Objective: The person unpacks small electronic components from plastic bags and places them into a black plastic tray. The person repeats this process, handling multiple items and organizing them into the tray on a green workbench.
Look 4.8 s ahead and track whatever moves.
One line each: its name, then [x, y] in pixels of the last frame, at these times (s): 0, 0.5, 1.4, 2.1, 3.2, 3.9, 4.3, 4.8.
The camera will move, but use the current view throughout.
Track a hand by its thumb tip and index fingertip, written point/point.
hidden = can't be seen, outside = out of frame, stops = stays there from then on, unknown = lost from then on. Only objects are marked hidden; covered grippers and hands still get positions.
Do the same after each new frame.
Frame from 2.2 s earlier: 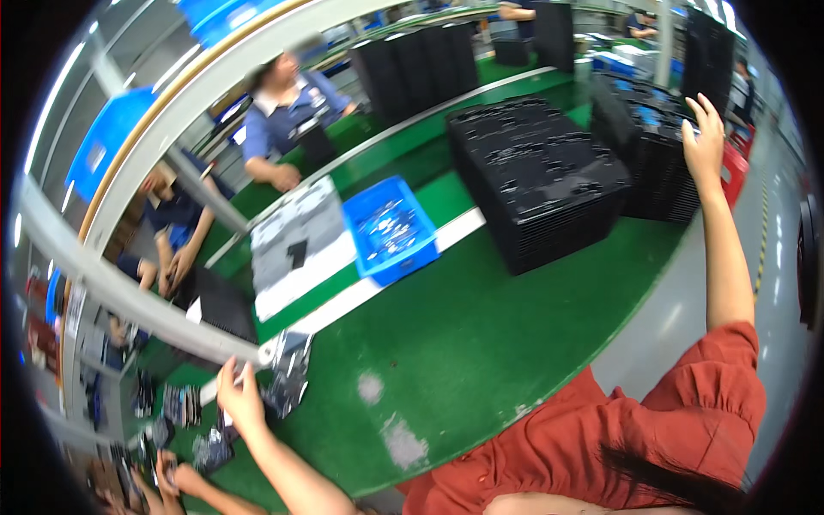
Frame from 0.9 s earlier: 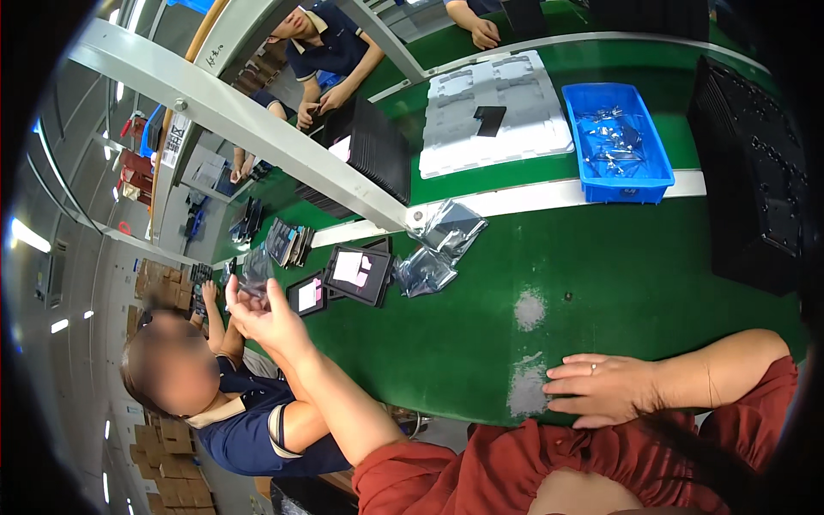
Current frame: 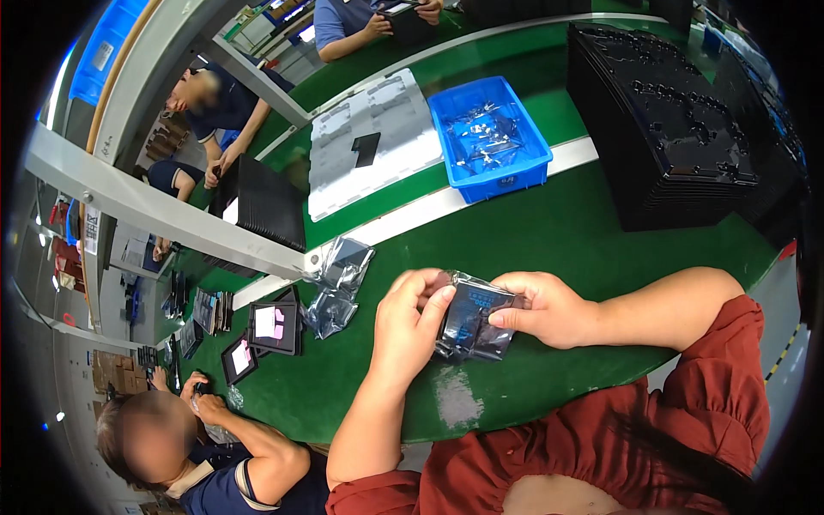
silver anti-static bag: [474, 318] [492, 372] [447, 316] [470, 342] [473, 335] [483, 340] [494, 339] [500, 350]
flat black component with blue print: [474, 315] [497, 365] [449, 311] [471, 330] [483, 318] [494, 322] hidden hidden
left hand: [449, 287]/[444, 279] [495, 332]/[491, 327] [415, 269]/[424, 281] [451, 289]/[459, 279] [477, 310]/[467, 275] [479, 314]/[482, 292] [488, 328]/[489, 316] [494, 341]/[500, 334]
right hand: [491, 319]/[479, 308] [498, 329]/[505, 318] [531, 407]/[545, 393] [481, 317]/[480, 317] [486, 294]/[477, 302] [498, 309]/[490, 314] [494, 306]/[490, 310] [510, 316]/[508, 319]

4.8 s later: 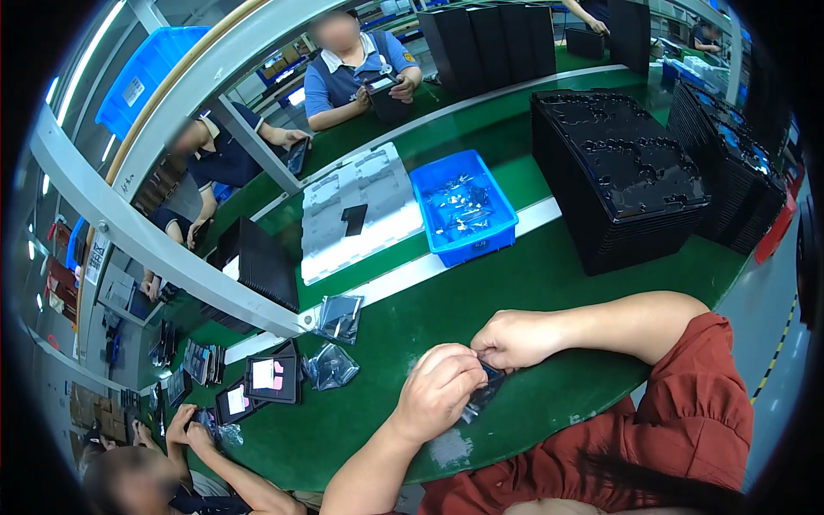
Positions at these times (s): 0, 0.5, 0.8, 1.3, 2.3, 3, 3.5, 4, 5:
silver anti-static bag: [483, 390] [479, 383] [475, 386] [427, 358] [371, 370] stops
silver anti-static bag: hidden hidden hidden [226, 401] [225, 392] [483, 334] [475, 356] [486, 402] [466, 388]
flat black component with blue print: hidden hidden hidden [501, 304] [542, 312] stops
flat black component with blue print: hidden hidden hidden hidden hidden [479, 323] [476, 352] [488, 398] [466, 385]
left hand: [477, 384]/[481, 376] [478, 379]/[478, 371] [481, 376]/[482, 361] [424, 353]/[402, 310] [233, 388]/[208, 387] [485, 399]/[494, 392] [446, 338]/[437, 319] [481, 369]/[476, 370] [455, 344]/[456, 347]
right hand: [491, 363]/[489, 366] [478, 341]/[468, 333] [479, 361]/[480, 356] [502, 266]/[505, 280] [520, 374]/[500, 357] [491, 313]/[466, 317] [479, 378]/[463, 363] [497, 373]/[497, 366] [532, 424]/[542, 411]

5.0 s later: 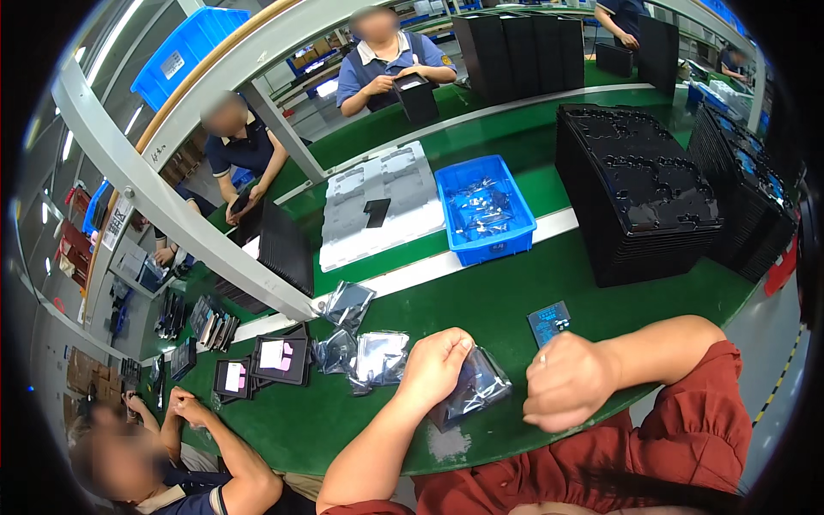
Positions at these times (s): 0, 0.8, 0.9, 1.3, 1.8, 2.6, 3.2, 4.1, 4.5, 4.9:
silver anti-static bag: [471, 386] [483, 380] [484, 379] [489, 378] [430, 366] [387, 360] stops
flat black component with blue print: [471, 384] [486, 372] [486, 372] [488, 370] [538, 316] [549, 333] [549, 333] [549, 333] hidden hidden
flat black component with blue print: [376, 212] [376, 212] [376, 212] [376, 212] [376, 212] [376, 212] [377, 211] [497, 316] [557, 338] [543, 349]
left hand: [465, 342]/[466, 345] [469, 343]/[471, 343] [469, 344]/[471, 343] [473, 346]/[474, 346] [400, 323]/[405, 317] [363, 253]/[354, 243] [385, 229]/[363, 229] [478, 340]/[481, 333] [494, 352]/[495, 340] [494, 366]/[495, 349]
right hand: [533, 424]/[544, 412] [498, 361]/[490, 356] [499, 355]/[490, 349] [495, 363]/[492, 356] [524, 283]/[525, 291] [532, 453]/[479, 421] [527, 453]/[473, 426] [511, 298]/[499, 284] [539, 308]/[536, 287] [548, 369]/[525, 312]

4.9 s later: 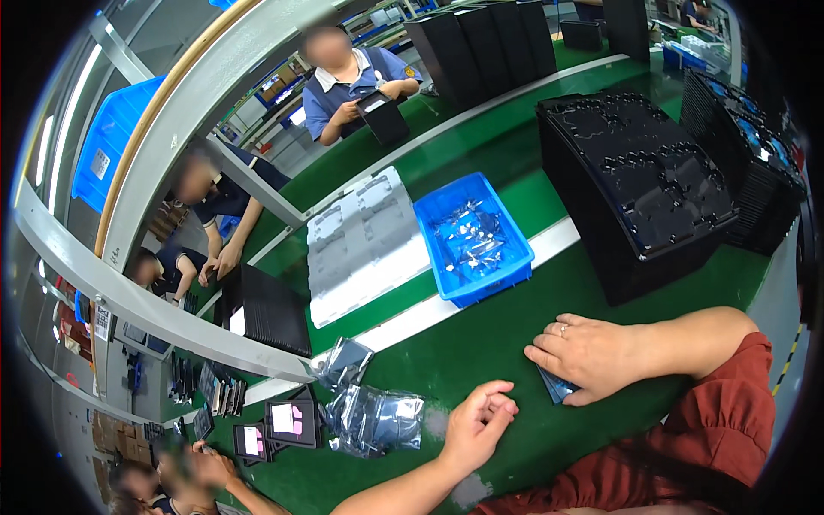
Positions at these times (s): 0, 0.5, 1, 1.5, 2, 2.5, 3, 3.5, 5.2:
flat black component with blue print: [558, 384] [553, 385] [551, 383] [560, 386] [552, 348] stops
flat black component with blue print: hidden hidden hidden hidden [354, 246] [354, 246] [354, 246] [360, 246] [562, 347]
right hand: [565, 402]/[533, 347] [568, 400]/[532, 349] [562, 399]/[536, 342] [570, 394]/[534, 350] [568, 388]/[521, 345] [564, 466]/[533, 471] [558, 468]/[530, 478] [556, 468]/[528, 476] [559, 466]/[536, 473]

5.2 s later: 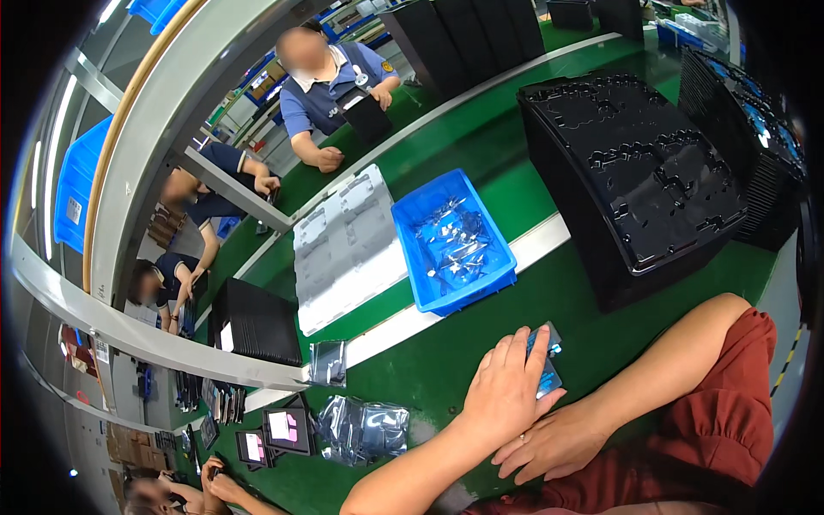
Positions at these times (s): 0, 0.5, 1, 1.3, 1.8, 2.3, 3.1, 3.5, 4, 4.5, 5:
flat black component with blue print: hidden hidden hidden hidden [627, 187] [630, 185] [630, 185] [630, 185] [630, 185] [618, 170] [680, 70]
flat black component with blue print: hidden hidden hidden hidden hidden [691, 168] [691, 168] [691, 168] [691, 168] [687, 140] [741, 83]
flat black component with blue print: [537, 360] [537, 360] [537, 360] [537, 360] [537, 360] [537, 360] [537, 360] [537, 360] [537, 360] [642, 90] [710, 27]
flat black component with blue print: [546, 362] [524, 361] [533, 380] [537, 386] [649, 170] [678, 114] [562, 103] [568, 109] [568, 109] [565, 103] [627, 17]
black plastic tray: [636, 164] [636, 164] [636, 164] [636, 164] [636, 164] [636, 164] [636, 164] [636, 164] [630, 146] [636, 137] [699, 61]
left hand: [557, 391]/[543, 327] [505, 377]/[481, 328] [572, 468]/[590, 446] [566, 471]/[585, 448] [560, 467]/[577, 443] [555, 469]/[571, 444] [556, 468]/[571, 447] [558, 466]/[574, 441] [563, 459]/[580, 436] [558, 458]/[574, 436] [553, 457]/[569, 437]
right hand: [547, 476]/[524, 483] [541, 418]/[541, 396] [556, 384]/[513, 340] [564, 386]/[516, 342] [664, 200]/[603, 113] [693, 158]/[634, 78] [581, 123]/[531, 76] [601, 105]/[584, 82] [704, 160]/[708, 144] [704, 131]/[702, 129] [757, 84]/[751, 81]

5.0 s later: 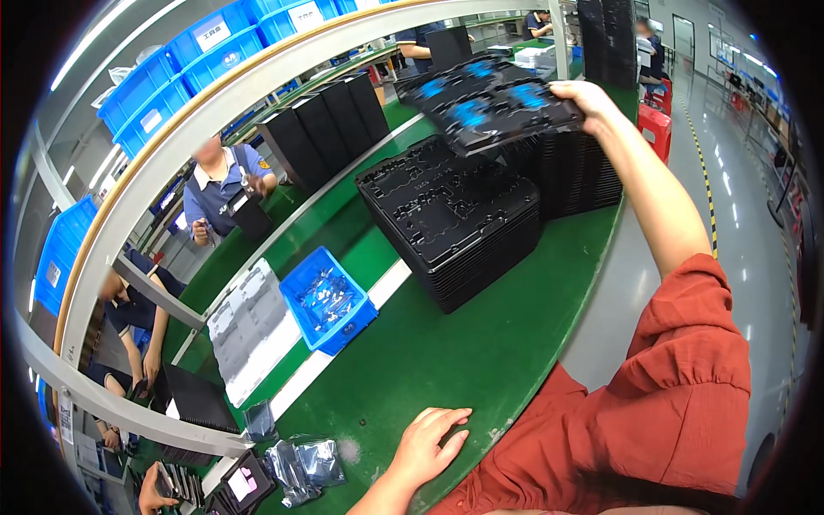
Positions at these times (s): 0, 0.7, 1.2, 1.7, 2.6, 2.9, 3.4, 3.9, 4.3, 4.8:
silver anti-static bag: outside outside outside outside outside outside [247, 441] [370, 429] [378, 452] [400, 461]
flat black component with blue print: [469, 113] [544, 107] [546, 114] hidden hidden hidden hidden hidden hidden hidden
flat black component with blue print: [528, 95] [590, 107] [588, 110] hidden hidden hidden hidden hidden hidden hidden
flat black component with blue print: [479, 70] [556, 84] [553, 89] hidden hidden hidden hidden hidden hidden hidden
flat black component with blue print: [431, 88] [514, 87] [514, 92] hidden hidden hidden hidden hidden hidden hidden
black plastic tray: [487, 98] [555, 101] [551, 111] stops
left hand: [466, 433]/[469, 412] [464, 431]/[467, 411] [468, 428]/[470, 410] [340, 420]/[323, 404] [298, 467]/[270, 450] outside [251, 486]/[250, 486] [354, 427]/[330, 407] [341, 436]/[341, 428] [377, 436]/[374, 439]
right hand: [550, 85]/[546, 86] [606, 105]/[601, 99] [607, 94]/[605, 78] [454, 481]/[432, 481] [460, 491]/[435, 506] [458, 491]/[434, 506] [394, 472]/[375, 481] [372, 429]/[358, 417] [389, 471]/[378, 460] [382, 436]/[382, 424]

